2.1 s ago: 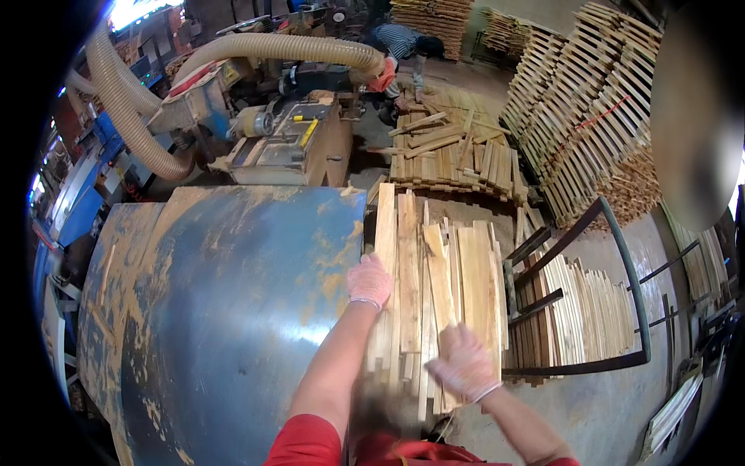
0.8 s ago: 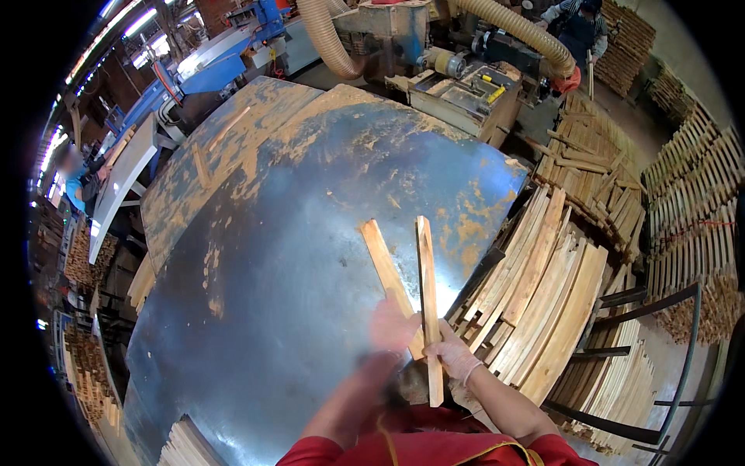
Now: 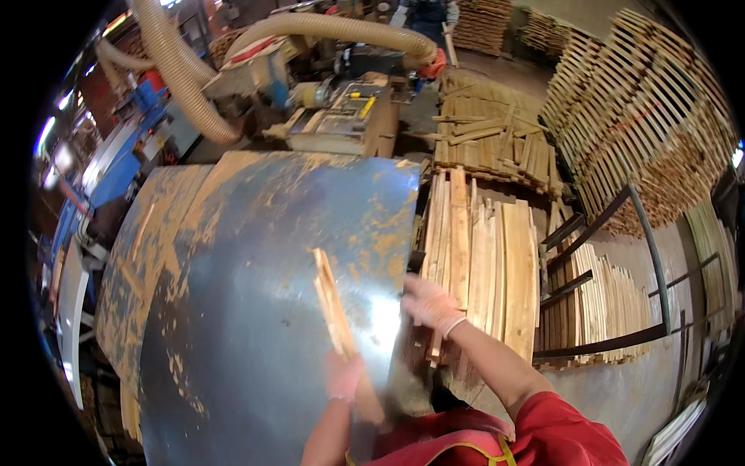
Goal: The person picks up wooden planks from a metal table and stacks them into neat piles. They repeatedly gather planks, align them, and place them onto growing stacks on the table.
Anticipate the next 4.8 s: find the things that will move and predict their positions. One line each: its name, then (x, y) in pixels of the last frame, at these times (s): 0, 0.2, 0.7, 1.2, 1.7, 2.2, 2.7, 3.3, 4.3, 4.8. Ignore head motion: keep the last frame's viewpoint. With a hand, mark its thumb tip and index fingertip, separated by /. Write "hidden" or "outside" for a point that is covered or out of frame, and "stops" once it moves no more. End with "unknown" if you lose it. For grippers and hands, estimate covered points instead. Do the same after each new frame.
pale flat wooden plank: (338, 336) (337, 337) (334, 338) (338, 347) (336, 338) (334, 338) (333, 335) (332, 334) (325, 344) hidden
tan wooden plank: (460, 239) (463, 236) (463, 258) (372, 311) (347, 325) (345, 328) (345, 328) (345, 326) (341, 335) hidden
few pale wooden strips: hidden hidden hidden hidden (488, 276) (485, 281) (487, 291) (486, 290) (355, 326) (350, 330)
left hand: (358, 354)/(346, 354) (353, 359)/(336, 358) (353, 361)/(336, 359) (358, 358)/(338, 354) (363, 361)/(329, 341) (361, 361)/(328, 342) (366, 363)/(330, 340) (364, 363)/(331, 342) (367, 354)/(334, 332) (355, 357)/(327, 334)
right hand: (407, 302)/(408, 286) (455, 265)/(471, 244) (470, 286)/(469, 262) (378, 331)/(378, 312) (459, 287)/(481, 263) (475, 299)/(498, 272) (475, 305)/(505, 271) (472, 294)/(497, 269) (379, 343)/(382, 315) (503, 301)/(529, 279)

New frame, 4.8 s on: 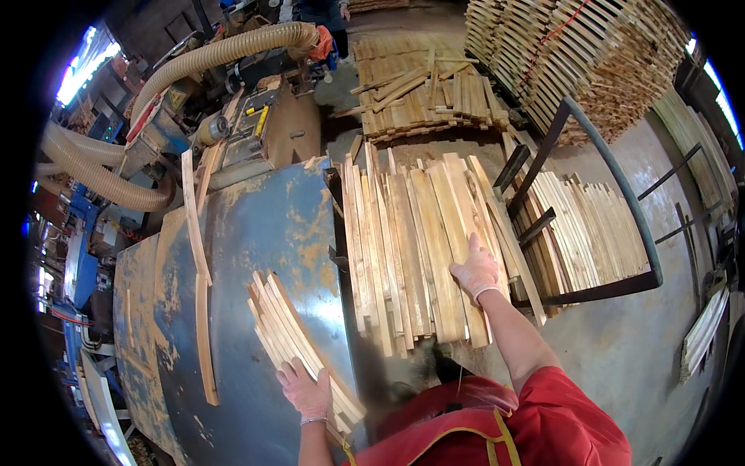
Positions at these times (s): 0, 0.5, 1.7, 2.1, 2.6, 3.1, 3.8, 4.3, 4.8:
few yellowish wooden planks: (468, 239) (384, 283) (321, 345) stops
golden wooden plank: hidden hidden hidden (432, 258) (437, 255) (402, 303) (339, 357) (327, 352) (327, 352)
brownish wooden strip: hidden hidden hidden hidden hidden hidden hidden (471, 242) (442, 257)
left hand: (325, 373)/(292, 361) (359, 359)/(331, 337) (292, 364)/(280, 359) (295, 374)/(274, 354) outside outside outside (347, 397)/(336, 380) (413, 357)/(399, 330)
right hand: (453, 270)/(478, 235) (392, 321)/(410, 275) (346, 383)/(349, 351) (345, 367)/(341, 337) (433, 279)/(450, 245) (416, 328)/(409, 291) (345, 373)/(347, 339) (456, 251)/(470, 226) (441, 285)/(448, 257)

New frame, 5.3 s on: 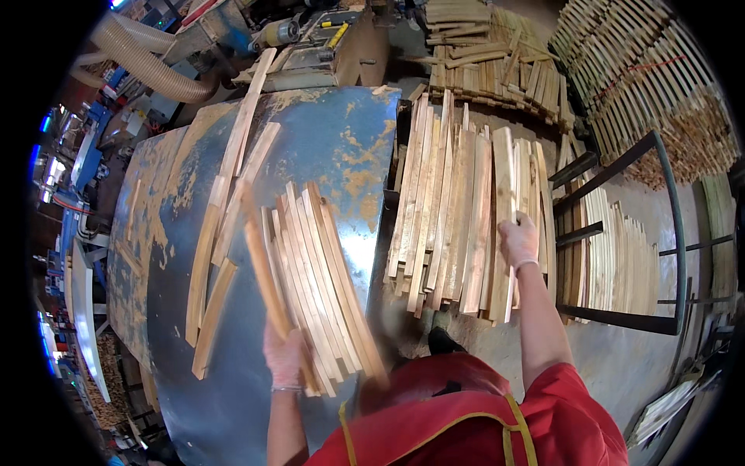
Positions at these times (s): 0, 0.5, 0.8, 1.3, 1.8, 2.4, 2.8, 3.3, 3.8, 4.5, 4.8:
brownish wooden strip: (270, 291) (282, 310) (281, 313) (281, 313) hidden hidden hidden hidden hidden hidden hidden
wide pale wooden plank: (503, 224) (437, 261) (392, 260) (345, 261) stops
grainy wooden plank: hidden hidden hidden hidden (474, 223) (492, 225) (428, 258) (252, 298) (274, 301) stops
reddish wooden plank: hidden hidden hidden hidden hidden hidden hidden (470, 217) (476, 217) (343, 251) (249, 312)
left hand: (299, 332)/(281, 310) (306, 342)/(297, 323) (306, 341)/(297, 323) (299, 334)/(279, 316) (435, 278)/(422, 242) (419, 338)/(409, 305) (405, 344)/(395, 314) (279, 346)/(272, 333) (337, 343)/(320, 321) (344, 317)/(331, 297) (279, 350)/(267, 339)
right hand: (502, 226)/(510, 215) (454, 265)/(429, 245) (391, 259)/(390, 245) (368, 261)/(376, 233) (461, 238)/(485, 212) (491, 232)/(486, 216) (433, 277)/(436, 243) (469, 243)/(478, 221) (467, 246)/(479, 222) (498, 240)/(505, 224) (491, 270)/(515, 243)

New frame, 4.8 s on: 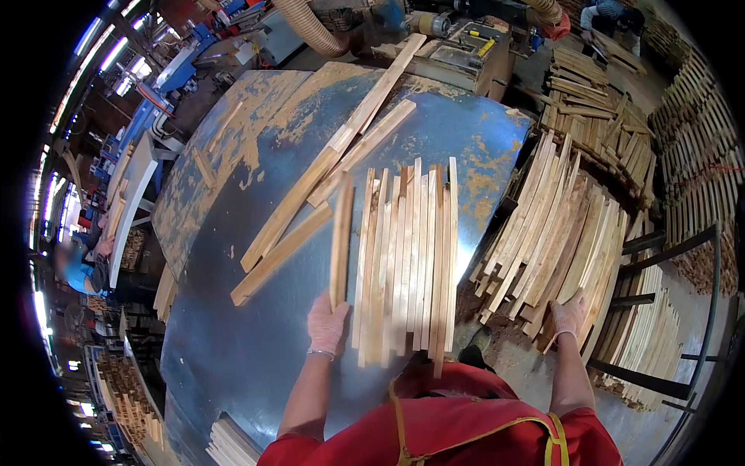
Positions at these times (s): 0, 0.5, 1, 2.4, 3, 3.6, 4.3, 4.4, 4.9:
reddish wooden plank: (340, 256) (395, 257) (395, 257) hidden hidden hidden hidden hidden hidden
pair of thin wooden strips: (582, 268) (582, 275) (539, 247) (455, 254) (458, 245) stops
large bundle of wooden strips: hidden (531, 218) (531, 218) (531, 218) (526, 219) (542, 218) (408, 256) (403, 253) (402, 249)
left hand: (347, 304)/(336, 290) (418, 319)/(410, 297) (533, 304)/(527, 279) (351, 255)/(339, 243) (519, 233)/(499, 221) (530, 262)/(496, 230) (401, 282)/(375, 270) (385, 273)/(363, 265) (355, 262)/(355, 257)
right hand: (556, 304)/(583, 288) (551, 304)/(567, 302) (511, 326)/(520, 304) (449, 287)/(467, 266) (534, 236)/(543, 240) (539, 264)/(551, 251) (419, 284)/(444, 271) (435, 279)/(449, 272) (486, 262)/(497, 248)

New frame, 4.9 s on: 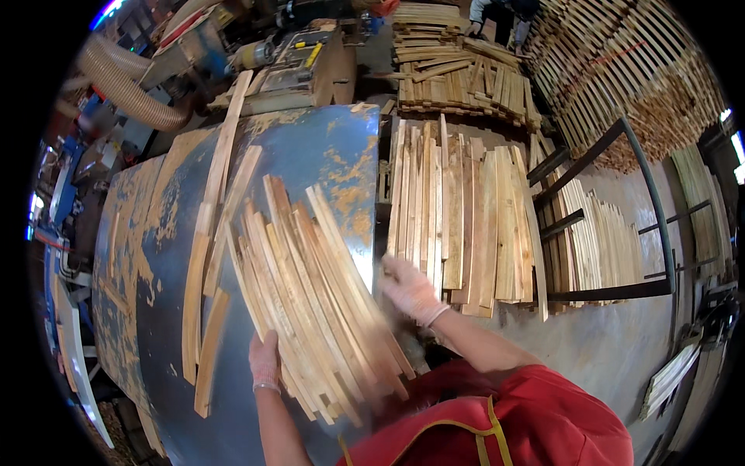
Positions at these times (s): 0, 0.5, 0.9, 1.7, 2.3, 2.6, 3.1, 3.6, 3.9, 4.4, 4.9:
small bunch of wooden planks: (442, 210) (455, 214) (454, 221) (363, 262) (347, 282) (345, 284) (345, 284) (345, 284) (345, 284) (357, 284) (355, 280)
pair of brown wooden planks: hidden hidden hidden hidden (448, 211) (460, 215) (457, 216) (385, 247) (358, 276) (364, 264) (358, 272)
right hand: (388, 275)/(394, 254) (455, 228)/(475, 214) (437, 243)/(470, 214) (365, 290)/(387, 236) (367, 270)/(372, 250) (441, 213)/(463, 201) (433, 220)/(459, 198) (394, 263)/(413, 219) (360, 287)/(372, 245) (358, 286)/(376, 249) (378, 264)/(381, 251)

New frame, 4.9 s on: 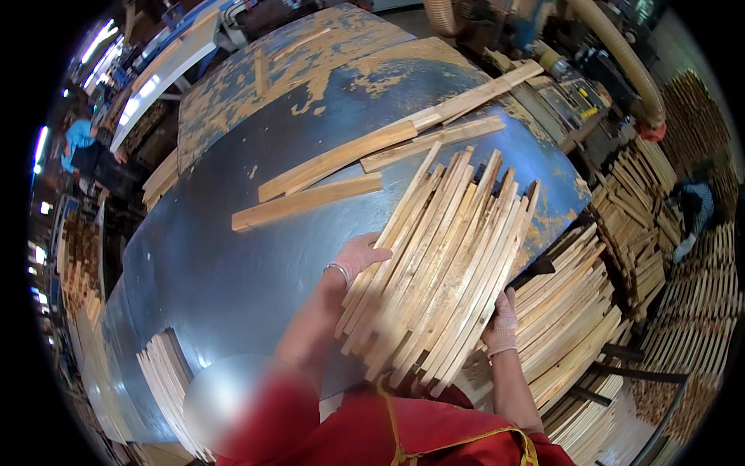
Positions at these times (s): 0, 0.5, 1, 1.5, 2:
right hand: (500, 291)/(502, 284) (496, 294)/(508, 286) (505, 270)/(509, 270) (504, 270)/(497, 278) (510, 276)/(503, 272)

